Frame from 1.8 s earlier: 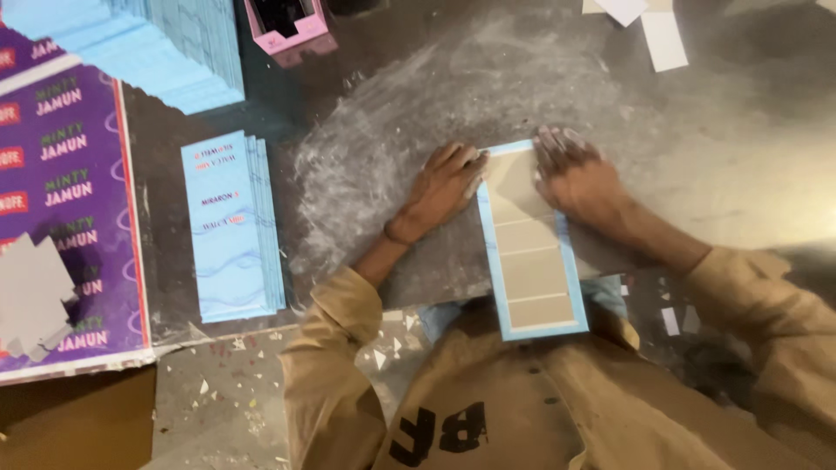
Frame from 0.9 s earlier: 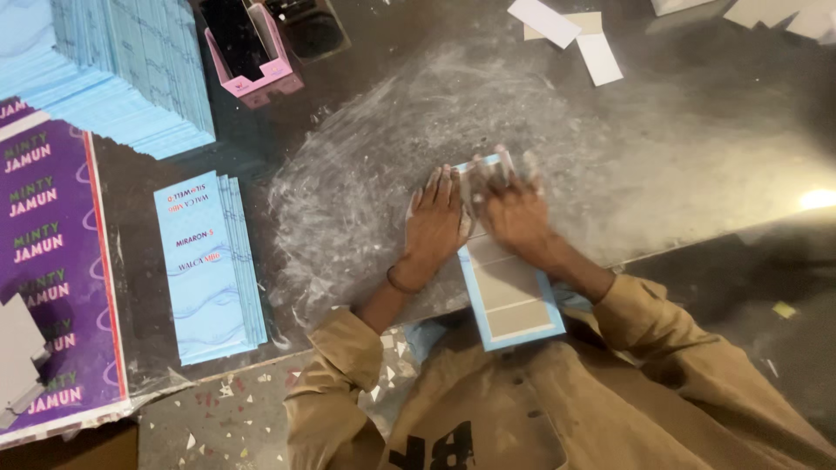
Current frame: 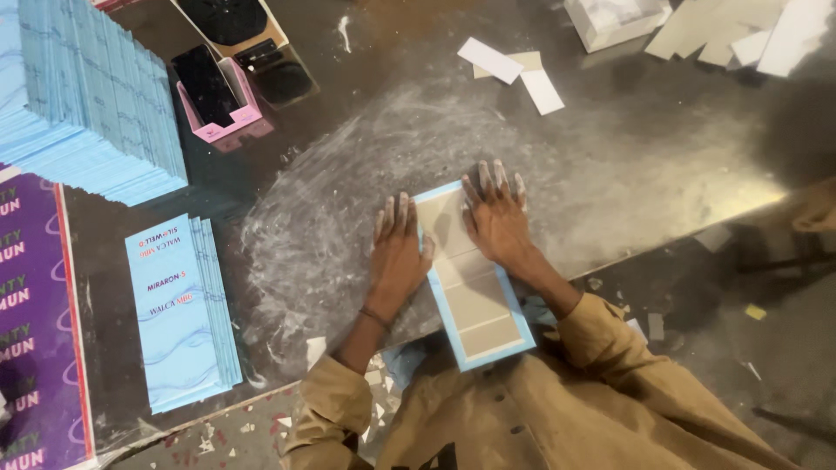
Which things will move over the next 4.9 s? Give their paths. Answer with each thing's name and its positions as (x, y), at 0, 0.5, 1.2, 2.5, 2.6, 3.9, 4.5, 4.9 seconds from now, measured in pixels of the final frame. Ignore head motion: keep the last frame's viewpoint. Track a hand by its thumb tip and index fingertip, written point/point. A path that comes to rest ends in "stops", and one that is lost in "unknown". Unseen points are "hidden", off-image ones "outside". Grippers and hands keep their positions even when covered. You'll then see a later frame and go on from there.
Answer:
blue-edged cardboard cover: (472, 274) (464, 277) (226, 295) (164, 321) (167, 320) (179, 315) (168, 315) (168, 315)
left hand: (426, 240)/(407, 202) (470, 322)/(439, 277) (276, 331)/(253, 331) (231, 292)/(140, 297) (230, 282)/(142, 280) (224, 230)/(170, 218) (213, 213)/(143, 209) (335, 264)/(292, 235)
right hand: (465, 213)/(466, 179) (526, 324)/(534, 339) (426, 325)/(394, 305) (441, 308)/(430, 283) (441, 309)/(429, 283) (440, 306)/(429, 282) (440, 304)/(431, 279) (437, 309)/(426, 283)

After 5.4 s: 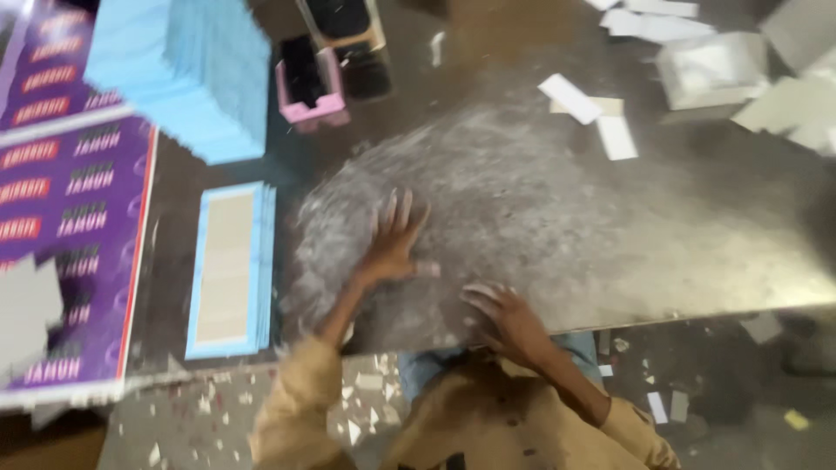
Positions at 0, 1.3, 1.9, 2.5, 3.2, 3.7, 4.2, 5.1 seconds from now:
left hand: (437, 269)/(425, 206) (431, 177)/(439, 178) (469, 183)/(470, 184) (464, 184)/(464, 193) (463, 186)/(458, 199) (459, 190)/(452, 204) (460, 190)/(453, 202) (459, 188)/(457, 195)
right hand: (472, 325)/(466, 296) (494, 171)/(496, 184) (478, 195)/(480, 198) (473, 199)/(473, 186) (472, 214)/(466, 199) (470, 220)/(467, 206) stops

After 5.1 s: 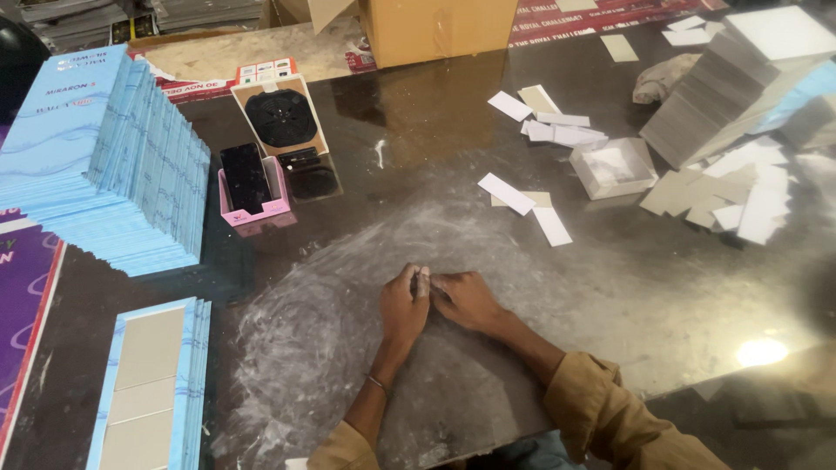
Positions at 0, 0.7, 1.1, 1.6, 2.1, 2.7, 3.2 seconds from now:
white sheet with cardboard panels: hidden hidden (754, 333) (754, 333) (624, 358) (492, 377) (475, 384)
left hand: (425, 268)/(423, 275) (416, 266)/(415, 261) (417, 264)/(415, 259) (562, 356)/(565, 306) (559, 383)/(547, 354) (460, 364)/(451, 319) (457, 366)/(443, 333)
right hand: (433, 295)/(435, 287) (479, 378)/(483, 372) (592, 415)/(605, 416) (761, 419)/(762, 426) (697, 381)/(699, 374) (565, 368)/(563, 357) (513, 346)/(510, 326)

